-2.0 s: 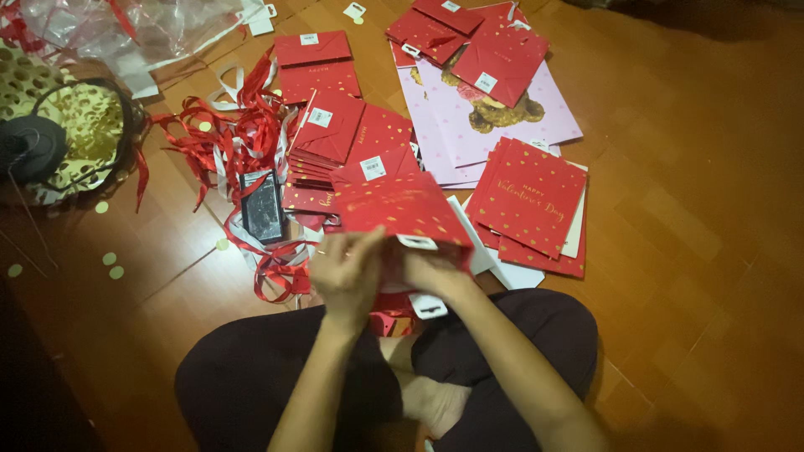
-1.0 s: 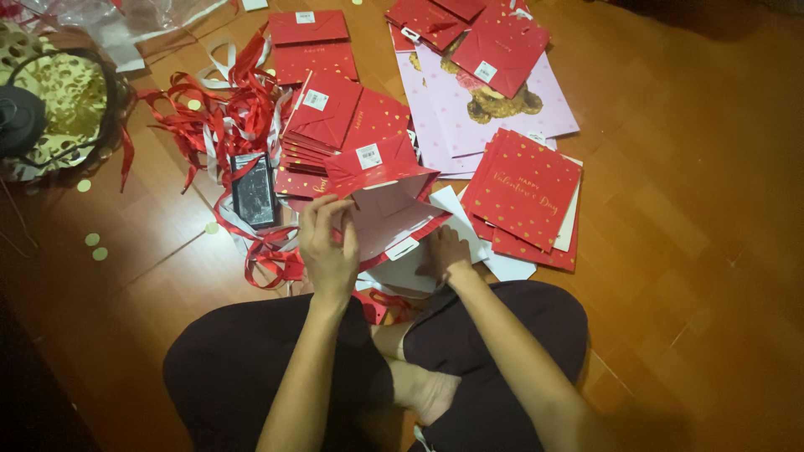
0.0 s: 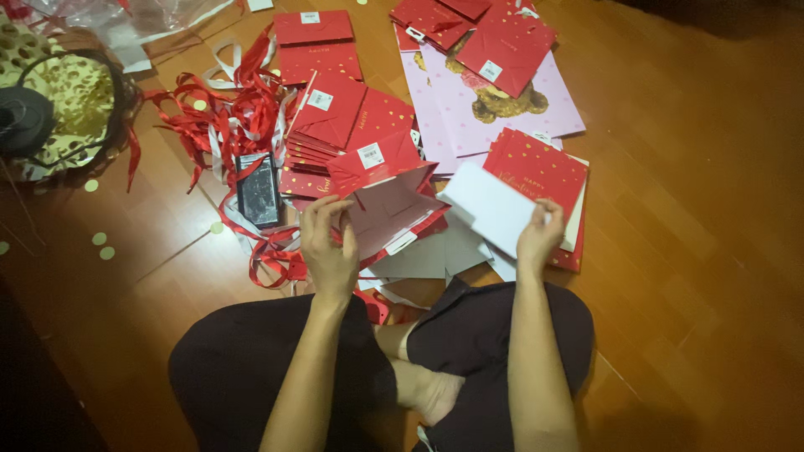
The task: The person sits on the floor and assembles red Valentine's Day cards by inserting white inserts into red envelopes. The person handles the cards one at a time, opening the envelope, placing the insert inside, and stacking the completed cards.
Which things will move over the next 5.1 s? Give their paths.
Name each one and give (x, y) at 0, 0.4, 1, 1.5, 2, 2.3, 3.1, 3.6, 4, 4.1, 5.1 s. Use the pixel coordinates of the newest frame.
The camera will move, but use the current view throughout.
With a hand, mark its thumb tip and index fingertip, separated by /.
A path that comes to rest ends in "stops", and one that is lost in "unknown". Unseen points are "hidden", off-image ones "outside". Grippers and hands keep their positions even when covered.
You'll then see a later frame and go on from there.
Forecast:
red Valentine's gift bag: (389, 213) (389, 223) (371, 228) (359, 234) (319, 244) (308, 263) (300, 279) (302, 267) (364, 253) (372, 247) (403, 211)
white cardboard insert: (490, 207) (453, 228) (454, 214) (492, 199) (338, 267) (311, 283) hidden hidden (364, 259) hidden hidden
left hand: (346, 220)/(347, 204) (347, 219)/(350, 205) (345, 219)/(347, 206) (343, 219)/(347, 202) (354, 235)/(314, 183) (352, 255)/(357, 195) (358, 262)/(357, 202) (358, 245)/(351, 204) (395, 265)/(338, 185) (396, 270)/(342, 186) (378, 228)/(371, 219)
right hand: (538, 206)/(542, 201) (449, 255)/(472, 203) (454, 238)/(478, 193) (474, 205)/(550, 180) (409, 257)/(412, 211) (409, 249)/(386, 214) (391, 240)/(390, 226) (402, 259)/(403, 238) (443, 251)/(494, 195) (446, 239)/(491, 185) (443, 225)/(449, 218)

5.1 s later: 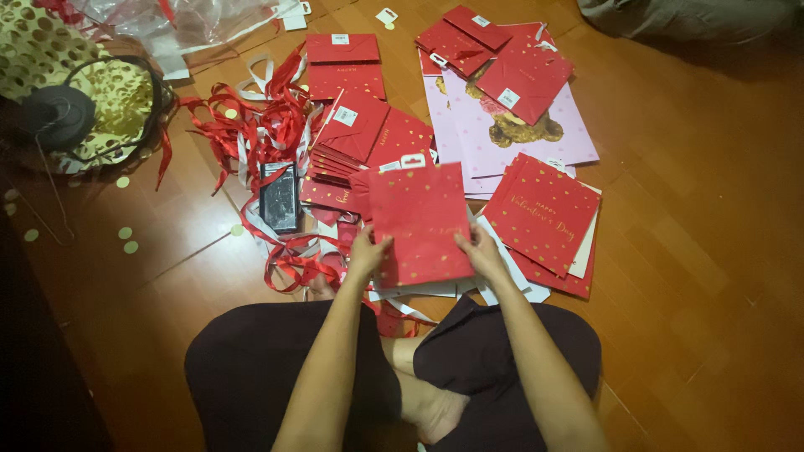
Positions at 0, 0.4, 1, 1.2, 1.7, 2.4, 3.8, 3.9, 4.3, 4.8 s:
red Valentine's gift bag: (421, 223) (529, 197) (544, 213) stops
red Valentine's gift bag: (361, 195) (361, 195) (409, 201) (407, 197) (417, 211) (417, 236) (414, 231) (411, 230) (409, 233) (397, 246)
white cardboard insert: hidden (497, 258) (497, 258) (497, 258) (497, 258) (497, 258) (469, 228) (476, 225) (484, 210) (465, 263)
left hand: (391, 238)/(385, 229) (388, 240)/(386, 228) (398, 255)/(401, 244) (399, 255)/(403, 244) (412, 252)/(407, 251) (403, 251)/(402, 245) (356, 232)/(356, 217) (349, 230)/(349, 215) (346, 229)/(347, 215) (375, 235)/(361, 215)
right hand: (456, 240)/(462, 233) (562, 224)/(581, 206) (426, 262)/(425, 252) (426, 267)/(424, 259) (424, 269)/(425, 267) (399, 284)/(400, 280) (465, 260)/(491, 216) (466, 252)/(497, 213) (471, 244)/(507, 209) (441, 286)/(481, 243)

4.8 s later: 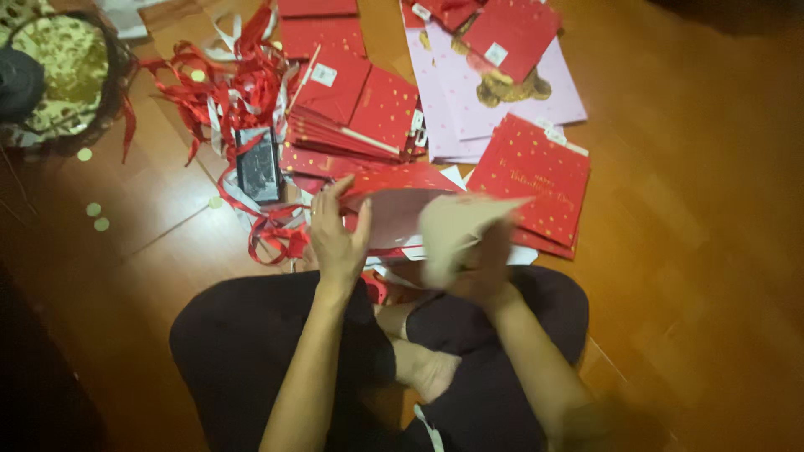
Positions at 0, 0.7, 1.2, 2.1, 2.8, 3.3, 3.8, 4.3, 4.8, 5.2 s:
red Valentine's gift bag: (396, 211) (405, 208) (417, 204) (407, 207) (412, 211) (413, 195) (414, 191) (408, 185) (425, 173) (539, 184)
white cardboard insert: (462, 232) (385, 236) (397, 223) (398, 226) (406, 234) hidden hidden hidden hidden hidden
left hand: (367, 206)/(352, 184) (379, 230)/(364, 186) (359, 238)/(375, 193) (358, 229)/(363, 179) (368, 230)/(381, 187) (359, 202)/(357, 171) (400, 210)/(357, 144) (384, 200)/(364, 179) (388, 206)/(376, 187) (412, 253)/(413, 215)
right hand: (436, 257)/(478, 213) (416, 255)/(416, 208) (444, 211)/(427, 198) (394, 190)/(394, 186) (399, 208)/(403, 197) (490, 223)/(511, 192) (449, 210)/(462, 164) (432, 217)/(440, 214) (475, 193)/(480, 179) (577, 196)/(600, 181)

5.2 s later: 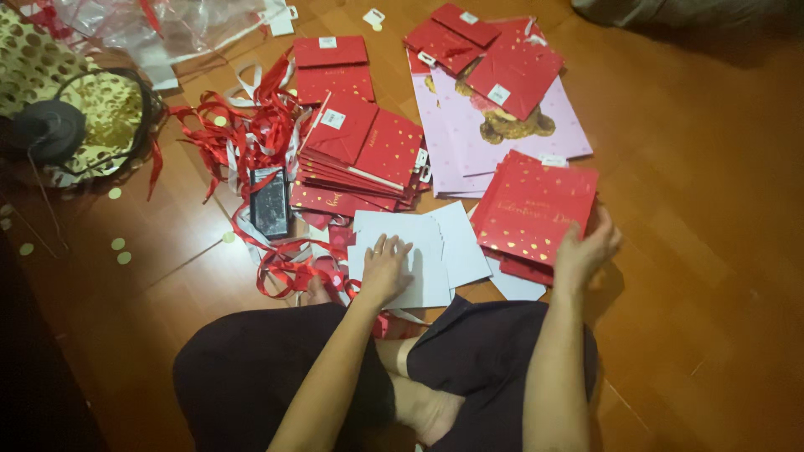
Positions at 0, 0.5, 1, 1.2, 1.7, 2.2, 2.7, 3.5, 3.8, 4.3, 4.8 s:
red Valentine's gift bag: (364, 138) (364, 138) (364, 138) (364, 138) (358, 123) (389, 178) (392, 197) (394, 204) (393, 213) (425, 246) (391, 253)
stack of red gift bags: (347, 176) (347, 176) (347, 176) (347, 176) (341, 146) (356, 192) (325, 200) stops
left hand: (409, 282)/(408, 244) (404, 226)/(399, 193) (399, 194)/(410, 151) (406, 200)/(424, 171) (396, 171)/(401, 155) (383, 250)/(405, 225) (405, 259)/(393, 247) (393, 253)/(390, 247) (392, 248)/(390, 247) (407, 294)/(408, 291) (357, 256)/(355, 247)
right hand: (571, 221)/(593, 205) (413, 252)/(416, 231) (414, 250)/(414, 235) (413, 251)/(414, 237) (414, 251)/(414, 236) (426, 238)/(430, 235) (430, 236)/(428, 233) (407, 268)/(406, 256) (407, 269)/(406, 261) (428, 261)/(431, 257) (384, 267)/(382, 256)

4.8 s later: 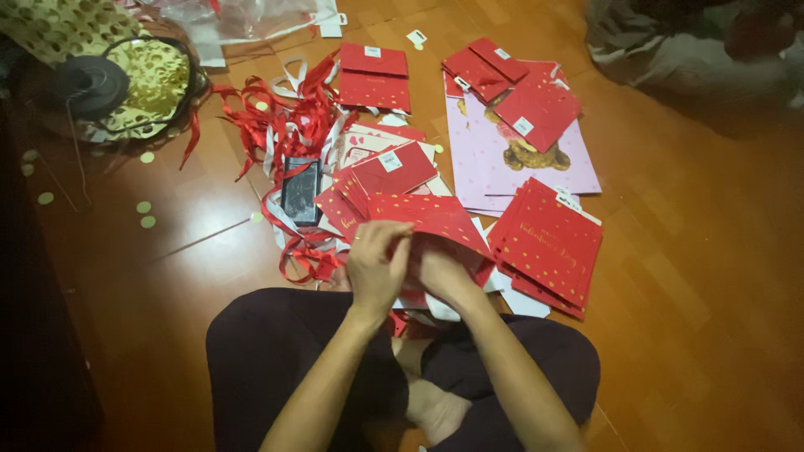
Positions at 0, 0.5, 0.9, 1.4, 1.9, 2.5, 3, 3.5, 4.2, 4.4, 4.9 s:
red Valentine's gift bag: (427, 241) (421, 229) (421, 226) (420, 221) (423, 219) (420, 214) (423, 225) (417, 214) (435, 245) (428, 243) (429, 251)
white cardboard insert: (433, 269) (433, 269) (433, 269) (433, 269) (449, 275) (582, 170) (431, 241) hidden hidden hidden (424, 272)
left hand: (405, 236)/(406, 226) (390, 237)/(400, 234) (401, 235)/(410, 220) (410, 240)/(397, 208) (402, 240)/(399, 205) (400, 242)/(402, 201) (380, 250)/(390, 194) (403, 271)/(414, 214) (389, 256)/(419, 229) (379, 246)/(405, 211) (385, 250)/(410, 208)
right hand: (411, 256)/(408, 247) (500, 236)/(496, 220) (432, 298)/(433, 272) (500, 263)/(501, 259) (434, 302)/(444, 279) (555, 219)/(565, 213) (472, 249)/(464, 233) (419, 206)/(415, 193) (418, 230)/(414, 219) stops

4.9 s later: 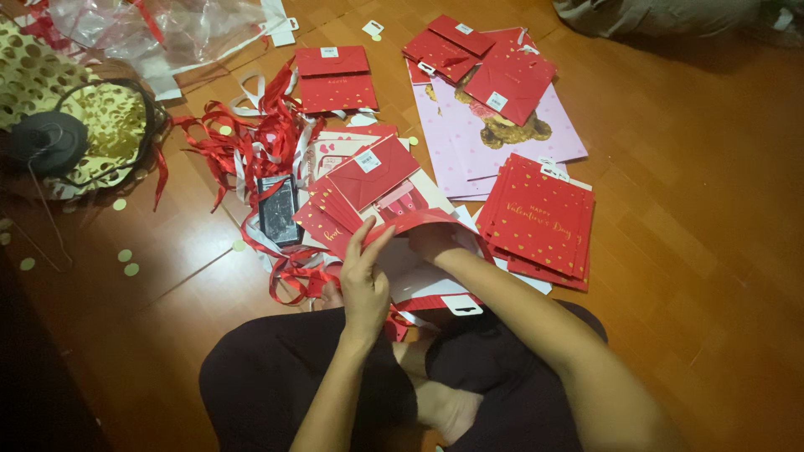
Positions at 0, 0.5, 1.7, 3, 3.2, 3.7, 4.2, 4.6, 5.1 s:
red Valentine's gift bag: (421, 260) (424, 263) (433, 275) (419, 279) (419, 282) (425, 250) (423, 249) (416, 245) (402, 235)
white cardboard insert: (421, 279) hidden (419, 303) hidden hidden hidden hidden hidden hidden
left hand: (372, 270)/(389, 224) (367, 272)/(380, 224) (380, 272)/(392, 228) (357, 238)/(352, 204) (356, 231)/(345, 191) (405, 276)/(365, 200) (392, 265)/(373, 225) (387, 256)/(376, 239) (365, 239)/(370, 238)
right hand: (411, 238)/(406, 229) (433, 257)/(424, 248) (408, 261)/(411, 260) (449, 331)/(462, 255) (465, 358)/(507, 257) (455, 268)/(467, 229) (445, 266)/(452, 251) (447, 261)/(456, 234) (456, 263)/(451, 244)

